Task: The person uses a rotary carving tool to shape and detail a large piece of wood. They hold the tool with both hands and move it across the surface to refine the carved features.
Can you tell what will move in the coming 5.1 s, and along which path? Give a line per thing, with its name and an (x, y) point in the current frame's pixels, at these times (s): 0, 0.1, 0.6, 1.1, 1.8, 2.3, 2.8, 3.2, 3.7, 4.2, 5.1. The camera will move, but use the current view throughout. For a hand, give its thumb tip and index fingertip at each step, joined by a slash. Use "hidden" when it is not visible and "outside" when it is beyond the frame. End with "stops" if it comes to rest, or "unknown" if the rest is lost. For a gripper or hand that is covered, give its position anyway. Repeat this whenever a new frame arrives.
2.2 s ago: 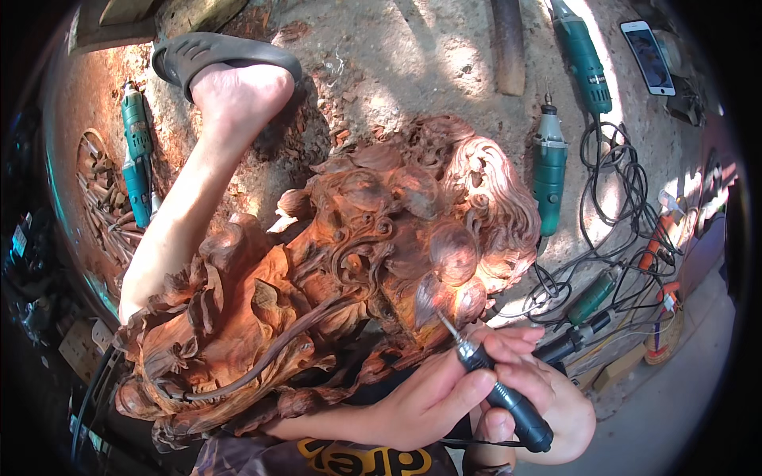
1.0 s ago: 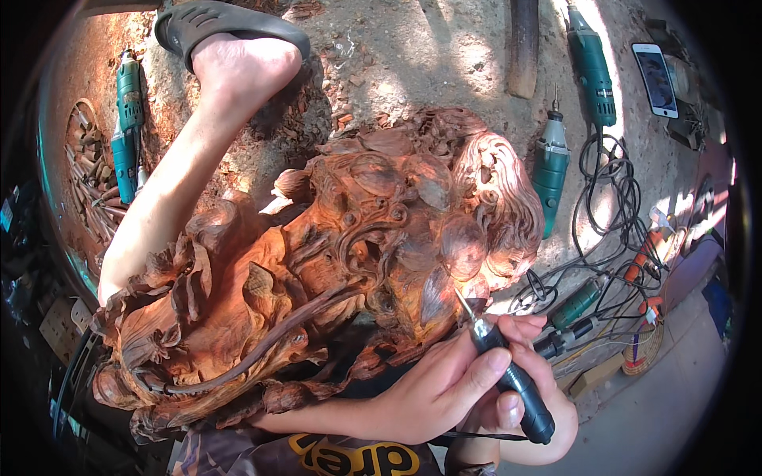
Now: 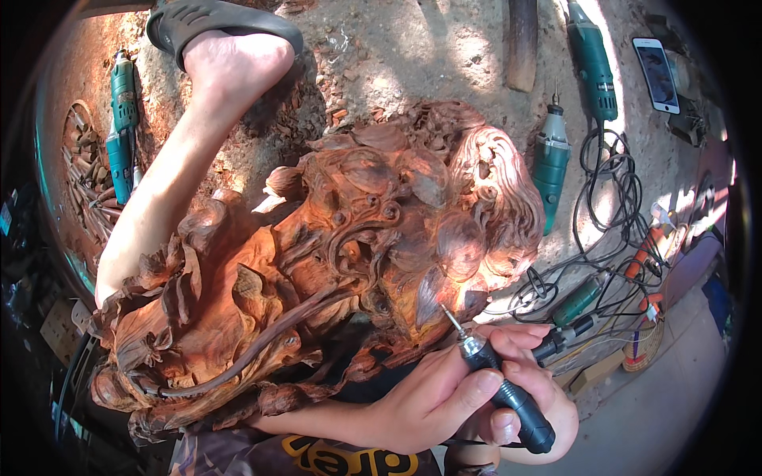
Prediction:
black rotary carving handpiece: (504, 388) (508, 377) (506, 383) (507, 392) (512, 377) (514, 376) (513, 378) (513, 374) (464, 412) (442, 403) (452, 398)
left hand: (494, 371)/(532, 335) (494, 361)/(528, 331) (490, 370)/(525, 338) (494, 389)/(532, 343) (498, 365)/(532, 331) (495, 360)/(530, 329) (496, 360)/(530, 330) (494, 357)/(531, 328) (471, 400)/(500, 375) (439, 393)/(470, 352) (445, 387)/(476, 344)
right hand: (496, 410)/(508, 349) (495, 414)/(508, 353) (500, 430)/(506, 361) (503, 423)/(503, 371) (508, 406)/(530, 340) (505, 404)/(524, 345) (499, 404)/(516, 349) (491, 402)/(504, 353) (472, 427)/(486, 382) (425, 417)/(435, 376) (471, 428)/(488, 380)

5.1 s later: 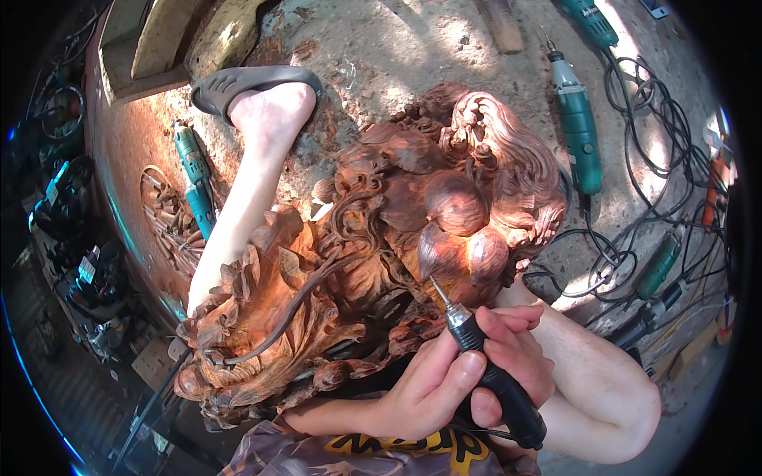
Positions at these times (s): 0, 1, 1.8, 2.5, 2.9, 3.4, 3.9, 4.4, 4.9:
black rotary carving handpiece: (489, 370) (500, 367) (516, 361) (512, 363) (514, 364) (510, 364) (515, 357) (524, 347) (518, 349)
left hand: (480, 357)/(519, 313) (491, 351)/(530, 314) (505, 345)/(542, 315) (507, 347)/(549, 316) (504, 351)/(544, 314) (503, 357)/(541, 308) (505, 337)/(546, 301) (505, 330)/(546, 304) (510, 334)/(544, 300)
right hand: (511, 407)/(525, 346) (474, 413)/(498, 335) (522, 364)/(515, 318) (538, 360)/(540, 301) (530, 362)/(536, 305) (518, 358)/(525, 307) (499, 382)/(519, 316) stops

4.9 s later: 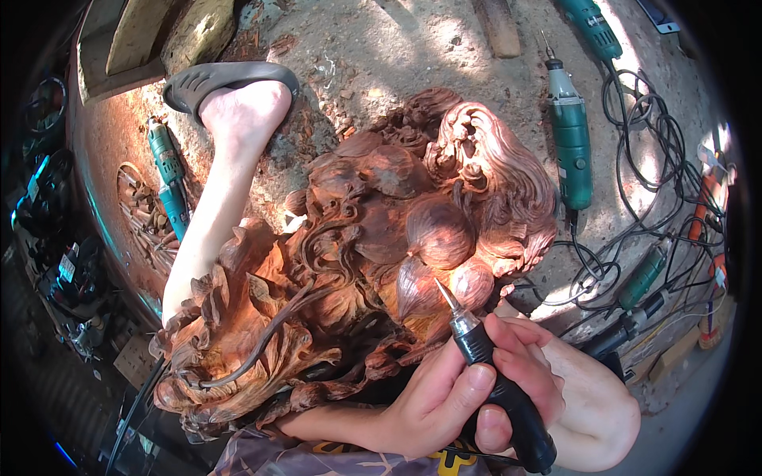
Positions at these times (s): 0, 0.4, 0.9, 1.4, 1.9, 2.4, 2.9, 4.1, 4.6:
black rotary carving handpiece: (498, 382) (495, 382) (493, 404) (453, 401) (462, 398) (473, 394) (483, 387) (474, 394) (480, 395)
left hand: (490, 367)/(527, 326) (483, 367)/(530, 329) (487, 394)/(529, 351) (446, 390)/(477, 341) (454, 386)/(485, 334) (462, 379)/(488, 331) (468, 374)/(496, 331) (461, 384)/(495, 337) (465, 383)/(501, 336)
right hand: (480, 417)/(504, 352) (478, 415)/(502, 349) (463, 419)/(495, 369) (425, 420)/(466, 367) (451, 396)/(460, 360) (454, 402)/(495, 353) (453, 399)/(492, 324) (452, 402)/(469, 349) (474, 378)/(473, 350)

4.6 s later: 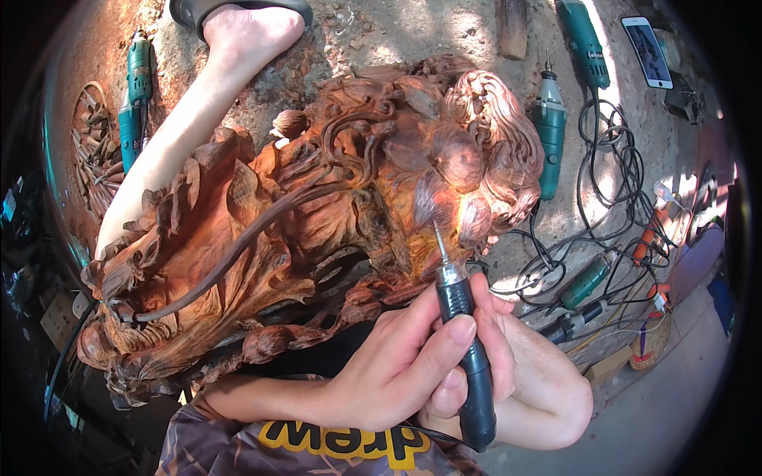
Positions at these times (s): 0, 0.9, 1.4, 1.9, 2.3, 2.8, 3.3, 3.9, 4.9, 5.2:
black rotary carving handpiece: (468, 346) (462, 348) (460, 344) (447, 351) (451, 351) (444, 350) (445, 347) (434, 354) stops
left hand: (465, 324)/(488, 285) (451, 322)/(480, 299) (450, 319)/(479, 298) (444, 323)/(474, 296) (446, 322)/(474, 299) (440, 320)/(476, 301) (445, 321)/(475, 304) (426, 327)/(463, 296) (433, 342)/(458, 295) (433, 340)/(458, 296)
right hand: (462, 328)/(450, 305) (430, 388)/(460, 318) (433, 386)/(446, 337) (433, 350)/(435, 336) (439, 346)/(442, 308) (435, 372)/(459, 318) (420, 380)/(456, 323) (393, 380)/(440, 323) (390, 369)/(438, 323) (387, 366)/(435, 324)

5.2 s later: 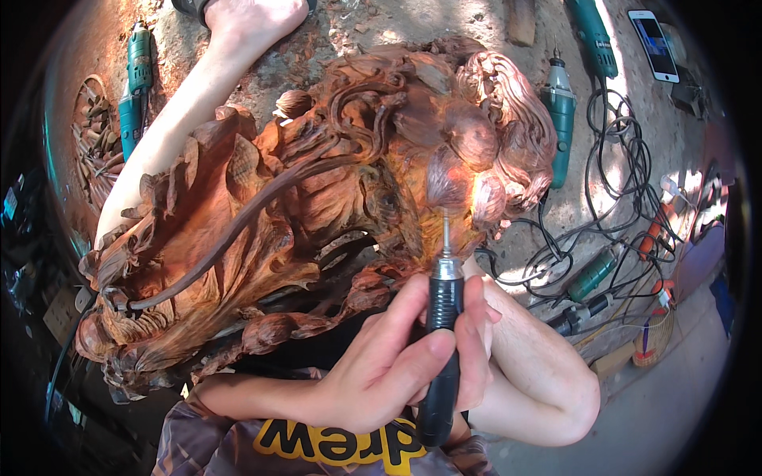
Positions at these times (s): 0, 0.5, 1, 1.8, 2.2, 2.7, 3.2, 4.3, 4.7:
black rotary carving handpiece: (442, 343) (441, 343) (440, 339) (445, 343) (445, 348) (424, 346) (433, 343) (439, 343) (443, 342)
left hand: (444, 329)/(470, 283) (444, 325)/(470, 282) (441, 329)/(468, 283) (447, 324)/(471, 285) (443, 336)/(468, 291) (422, 335)/(459, 289) (433, 329)/(465, 291) (438, 334)/(469, 289) (441, 329)/(469, 287)
right hand: (396, 357)/(447, 311) (393, 348)/(443, 308) (416, 346)/(470, 311) (427, 330)/(468, 314) (402, 348)/(453, 310) (379, 356)/(432, 311) (389, 353)/(440, 309) (405, 358)/(451, 309) (410, 350)/(453, 306)

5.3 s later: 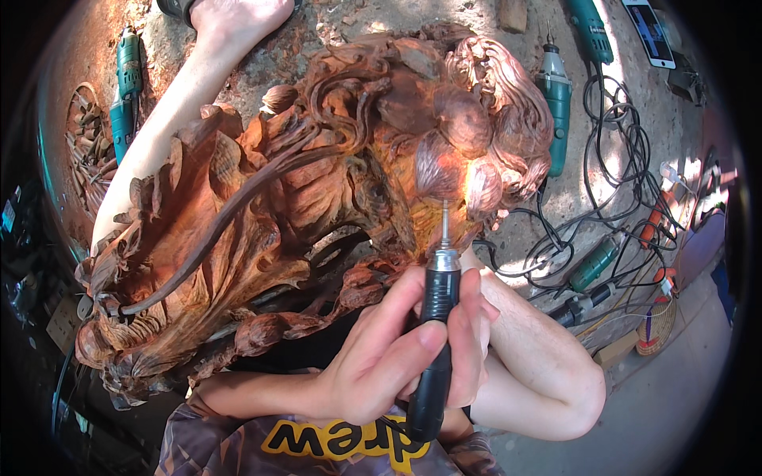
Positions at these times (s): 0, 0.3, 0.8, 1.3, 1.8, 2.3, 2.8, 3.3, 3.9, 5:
left hand: (433, 325)/(468, 284) (436, 326)/(466, 281) (441, 323)/(469, 282) (418, 335)/(458, 287) (431, 326)/(464, 288) (438, 326)/(471, 292) (431, 328)/(466, 282) (438, 322)/(469, 285) (428, 331)/(463, 282) (435, 324)/(468, 285)
right hand: (398, 348)/(441, 305) (402, 339)/(448, 302) (404, 344)/(452, 302) (409, 325)/(458, 304) (403, 315)/(445, 315) (403, 330)/(453, 306) unknown

